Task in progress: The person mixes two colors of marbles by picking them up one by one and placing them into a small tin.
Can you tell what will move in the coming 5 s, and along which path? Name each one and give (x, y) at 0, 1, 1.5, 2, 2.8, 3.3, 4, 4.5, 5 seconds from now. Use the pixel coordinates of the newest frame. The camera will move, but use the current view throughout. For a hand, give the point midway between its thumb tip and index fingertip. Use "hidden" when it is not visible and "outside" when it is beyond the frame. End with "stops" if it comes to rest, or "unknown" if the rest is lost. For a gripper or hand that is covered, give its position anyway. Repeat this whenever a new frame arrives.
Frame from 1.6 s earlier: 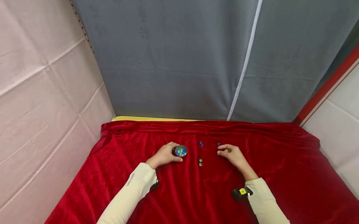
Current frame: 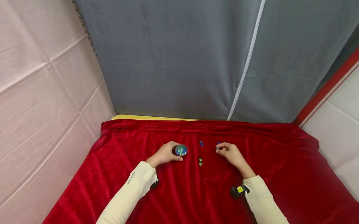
green glass marble: (217, 148) (192, 145) (184, 148) (182, 149) hidden hidden hidden hidden hidden
right hand: (217, 150) (192, 147) (184, 149) (182, 151) (194, 145) (207, 141) (219, 143) stops

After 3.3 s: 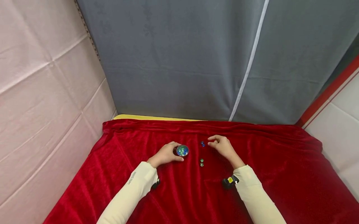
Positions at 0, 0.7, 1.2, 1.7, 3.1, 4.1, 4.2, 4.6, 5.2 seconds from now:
blue glass marble: hidden hidden (220, 145) (220, 145) (204, 142) (186, 147) (186, 148) hidden hidden
right hand: (209, 142) (221, 143) (222, 144) (221, 145) (204, 144) (186, 149) (186, 150) (190, 148) (203, 145)

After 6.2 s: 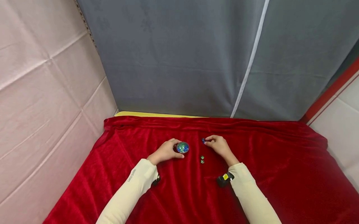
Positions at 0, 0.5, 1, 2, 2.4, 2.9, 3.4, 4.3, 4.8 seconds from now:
blue glass marble: (203, 140) (203, 140) (204, 140) (196, 137) (188, 140) (183, 144) hidden hidden hidden
right hand: (206, 142) (205, 143) (206, 142) (196, 139) (187, 142) (183, 144) (184, 143) (195, 137) (202, 138)

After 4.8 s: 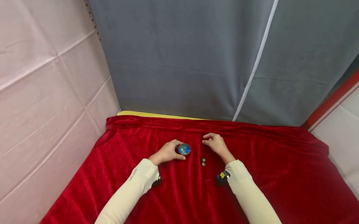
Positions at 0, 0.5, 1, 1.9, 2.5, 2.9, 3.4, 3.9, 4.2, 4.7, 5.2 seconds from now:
blue glass marble: hidden hidden (205, 143) (205, 142) (200, 141) (193, 143) (187, 147) (186, 148) (186, 149) hidden hidden
right hand: (204, 140) (205, 141) (205, 142) (205, 141) (199, 142) (192, 146) (186, 149) (185, 150) (187, 150) (195, 150) (202, 153)

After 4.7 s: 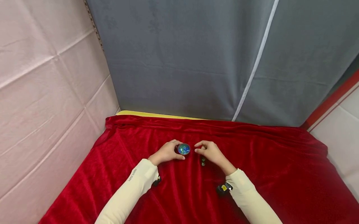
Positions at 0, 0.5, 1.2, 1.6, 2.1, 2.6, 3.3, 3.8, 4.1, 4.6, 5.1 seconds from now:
green glass marble: (203, 160) (203, 160) (203, 160) (203, 160) (203, 160) (203, 159) (196, 152) (186, 148) (183, 148) (183, 148) hidden
right hand: (195, 150) (201, 154) (205, 160) (205, 161) (204, 161) (204, 161) (195, 153) (185, 149) (182, 149) (183, 150) (195, 150)

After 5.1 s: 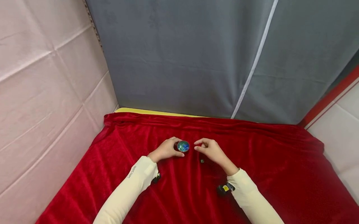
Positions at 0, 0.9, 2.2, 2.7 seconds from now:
right hand: (195, 147) (204, 160) (203, 163) (201, 161)

